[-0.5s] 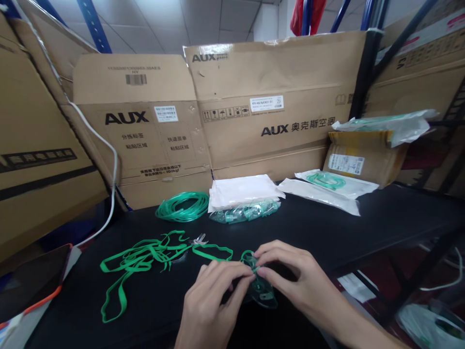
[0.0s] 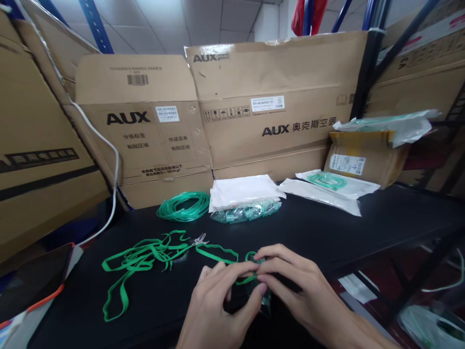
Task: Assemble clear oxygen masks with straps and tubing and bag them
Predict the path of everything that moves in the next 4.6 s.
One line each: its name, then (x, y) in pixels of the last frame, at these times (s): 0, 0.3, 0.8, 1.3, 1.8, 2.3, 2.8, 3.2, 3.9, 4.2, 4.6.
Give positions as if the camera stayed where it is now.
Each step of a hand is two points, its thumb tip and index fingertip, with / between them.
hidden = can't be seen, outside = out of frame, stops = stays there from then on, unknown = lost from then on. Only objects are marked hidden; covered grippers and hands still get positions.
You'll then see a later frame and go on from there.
clear oxygen mask: (263, 288) (260, 285) (249, 276) (250, 276) (263, 268) (273, 244) (265, 257) (264, 255) stops
green elastic strap: (219, 254) (220, 255) (235, 265) (232, 257) (239, 262) (229, 248) (226, 247) (228, 245) (228, 246) (226, 248) (225, 249)
left hand: (255, 283)/(259, 270) (250, 281)/(255, 277) (243, 275)/(245, 271) (247, 276)/(247, 268) (240, 271)/(243, 270) (230, 273)/(244, 279) (235, 272)/(244, 275) (253, 278)/(260, 283) (254, 272)/(263, 268) (260, 277)/(269, 274) (258, 277)/(269, 278)
right hand: (262, 276)/(255, 283) (265, 274)/(259, 282) (281, 254)/(279, 263) (275, 267)/(268, 256) (261, 297)/(256, 250) (276, 238)/(273, 228) (275, 247)/(267, 244) (273, 248)/(269, 245) (279, 240)/(271, 243) (278, 241)/(269, 246) (279, 240)/(270, 247)

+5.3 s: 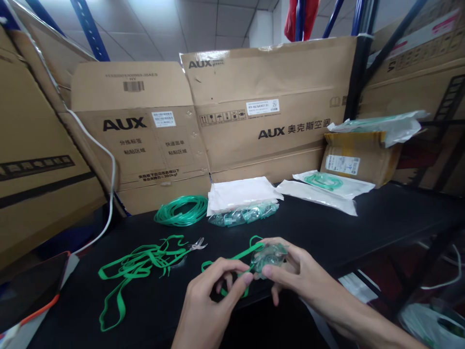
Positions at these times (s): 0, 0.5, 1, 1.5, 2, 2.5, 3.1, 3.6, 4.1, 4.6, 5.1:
clear oxygen mask: (269, 260) (267, 268) (267, 272) (266, 275) (257, 264) (274, 256) (270, 263) (269, 263) (259, 261) (251, 261) (259, 266)
green elastic strap: (236, 258) (241, 289) (242, 294) (246, 301) (257, 301) (228, 260) (263, 288) (260, 276) (252, 266) (248, 257) (245, 282)
left hand: (247, 272)/(247, 274) (243, 273)/(246, 282) (243, 280)/(250, 284) (246, 288)/(257, 292) (250, 280)/(253, 298) (201, 265)/(198, 258) (248, 263)/(247, 247) (264, 270)/(269, 261) (254, 266)/(257, 255) (245, 263)/(247, 253) (253, 267)/(252, 253)
right hand: (260, 269)/(256, 248) (261, 282)/(257, 258) (261, 286)/(250, 249) (258, 292)/(249, 254) (264, 282)/(255, 278) (281, 246)/(278, 251) (273, 254)/(266, 261) (272, 256)/(266, 266) (285, 246)/(281, 257) (302, 225)/(303, 237) (278, 267)/(260, 252)

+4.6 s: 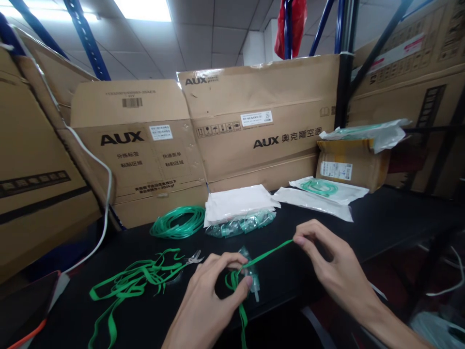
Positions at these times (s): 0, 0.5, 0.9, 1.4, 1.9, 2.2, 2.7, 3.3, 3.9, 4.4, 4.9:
clear oxygen mask: (248, 274) (257, 279) (266, 279) (268, 274) (263, 272) (262, 270) (262, 271) (262, 271) (296, 260) (299, 233) (267, 284)
green elastic strap: (246, 269) (242, 297) (245, 297) (228, 275) (226, 283) (226, 283) (226, 283) (226, 283) (260, 274) (279, 229) (267, 248)
coil of green tubing: (178, 220) (178, 220) (178, 220) (178, 220) (178, 220) (181, 221) (181, 220) (162, 197) (230, 236) (239, 275) (236, 274)
left hand: (243, 276)/(244, 266) (250, 281)/(249, 265) (237, 266)/(238, 254) (207, 267)/(207, 271) (175, 228)/(175, 233) (175, 228)/(173, 223) (181, 229)/(180, 225) (165, 193)/(161, 191) (224, 259)/(235, 253) (248, 313)/(255, 298) (244, 304)/(249, 297)
right hand: (297, 234)/(299, 247) (276, 279)/(256, 264) (274, 285)/(255, 258) (278, 278)/(260, 262) (274, 280)/(257, 256) (274, 279)/(257, 258) (275, 278)/(257, 257) (275, 277)/(257, 258) (302, 270)/(288, 249) (304, 245)/(298, 225) (276, 298)/(259, 272)

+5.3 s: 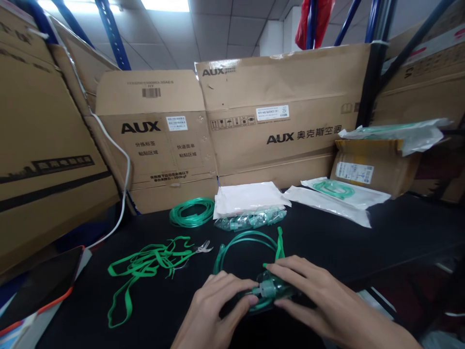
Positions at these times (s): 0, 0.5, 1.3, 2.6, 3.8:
coil of green tubing: (248, 269) (249, 272) (251, 277) (253, 278) (253, 280)
left hand: (254, 298)/(260, 289) (251, 293)/(261, 299) (253, 289)/(259, 296) (252, 291)/(257, 287) (255, 294)/(262, 288)
right hand: (280, 305)/(266, 272) (278, 305)/(265, 279) (275, 306)/(268, 282) (274, 299)/(271, 278) (275, 297)/(269, 279)

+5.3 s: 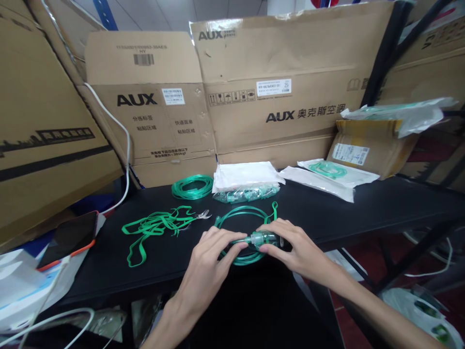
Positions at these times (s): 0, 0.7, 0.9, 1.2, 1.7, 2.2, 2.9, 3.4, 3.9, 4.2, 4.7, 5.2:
left hand: (244, 244)/(247, 240) (242, 240)/(249, 244) (242, 240)/(248, 244) (242, 240)/(248, 244) (245, 243)/(248, 249) (247, 242)/(248, 248) (247, 245)/(249, 241) (244, 243)/(248, 247) (244, 241)/(250, 246) (244, 240)/(249, 245) (246, 243)/(250, 246) (245, 244)/(248, 253)

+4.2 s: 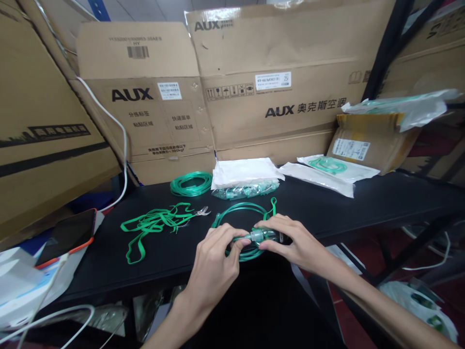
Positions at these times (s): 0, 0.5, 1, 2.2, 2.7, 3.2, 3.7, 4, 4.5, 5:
clear oxygen mask: (264, 236) (263, 236) (263, 239) (263, 236) (263, 237) (264, 240) (273, 217) (276, 221) (275, 222) (283, 218)
green elastic strap: (272, 209) (273, 209) (274, 210) (272, 210) (273, 210) (274, 208) (258, 205) (262, 205) (264, 209) (251, 202)
coil of green tubing: (243, 232) (243, 231) (243, 231) (242, 232) (243, 232) (242, 232) (249, 231) (254, 232) (251, 234) (260, 228)
left hand: (243, 236)/(248, 241) (245, 239)/(248, 242) (243, 240)/(247, 249) (244, 243)/(247, 240) (240, 238)/(245, 244) (244, 244)/(247, 244) (241, 260)/(249, 252) (249, 245)/(254, 240) (262, 208)/(263, 207) (225, 196)/(224, 198)
right hand: (258, 247)/(254, 231) (258, 248)/(253, 232) (258, 252)/(252, 232) (258, 246)/(254, 234) (256, 249)/(253, 234) (260, 251)/(252, 231) (283, 226)/(262, 217) (280, 233)/(265, 223) (279, 236)/(267, 231) (288, 230)/(278, 227)

